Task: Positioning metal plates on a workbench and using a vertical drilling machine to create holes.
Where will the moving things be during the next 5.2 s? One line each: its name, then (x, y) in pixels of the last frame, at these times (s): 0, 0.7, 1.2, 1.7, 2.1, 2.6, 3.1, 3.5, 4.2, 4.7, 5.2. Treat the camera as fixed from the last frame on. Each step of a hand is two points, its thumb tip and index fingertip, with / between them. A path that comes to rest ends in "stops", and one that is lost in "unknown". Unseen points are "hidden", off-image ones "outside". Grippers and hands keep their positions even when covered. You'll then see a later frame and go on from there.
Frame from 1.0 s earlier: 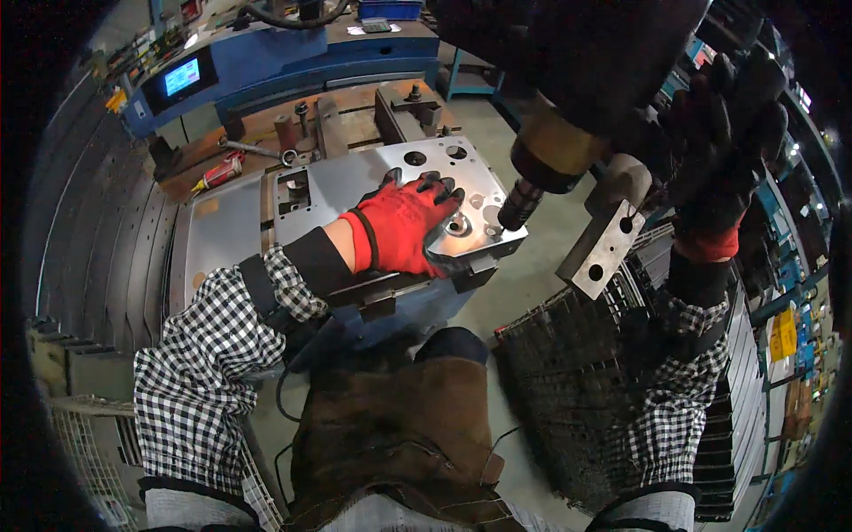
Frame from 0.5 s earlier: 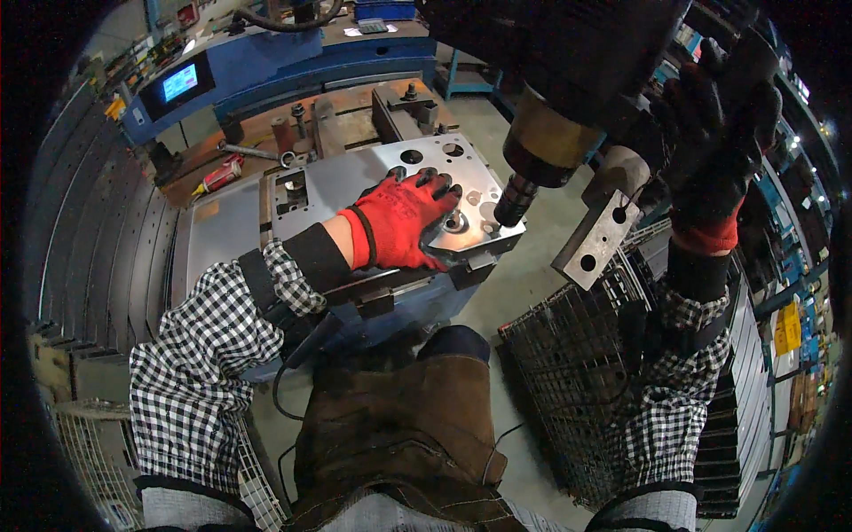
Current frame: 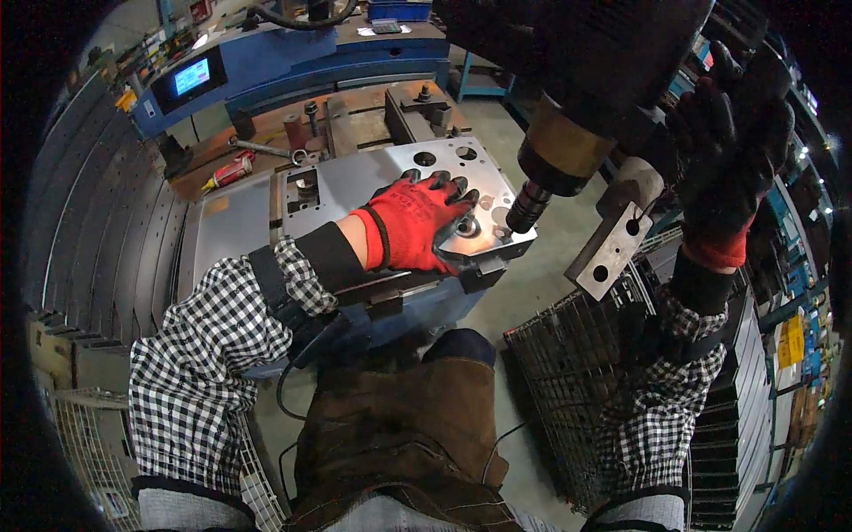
right hand: (793, 197)/(777, 100) (534, 276)/(549, 255) (523, 267)/(526, 252) (523, 267)/(524, 250) (523, 269)/(526, 252) (523, 268)/(522, 254) (522, 271)/(530, 251) (523, 269)/(530, 249) (521, 272)/(528, 255) (668, 239)/(683, 217) (726, 169)/(731, 140)

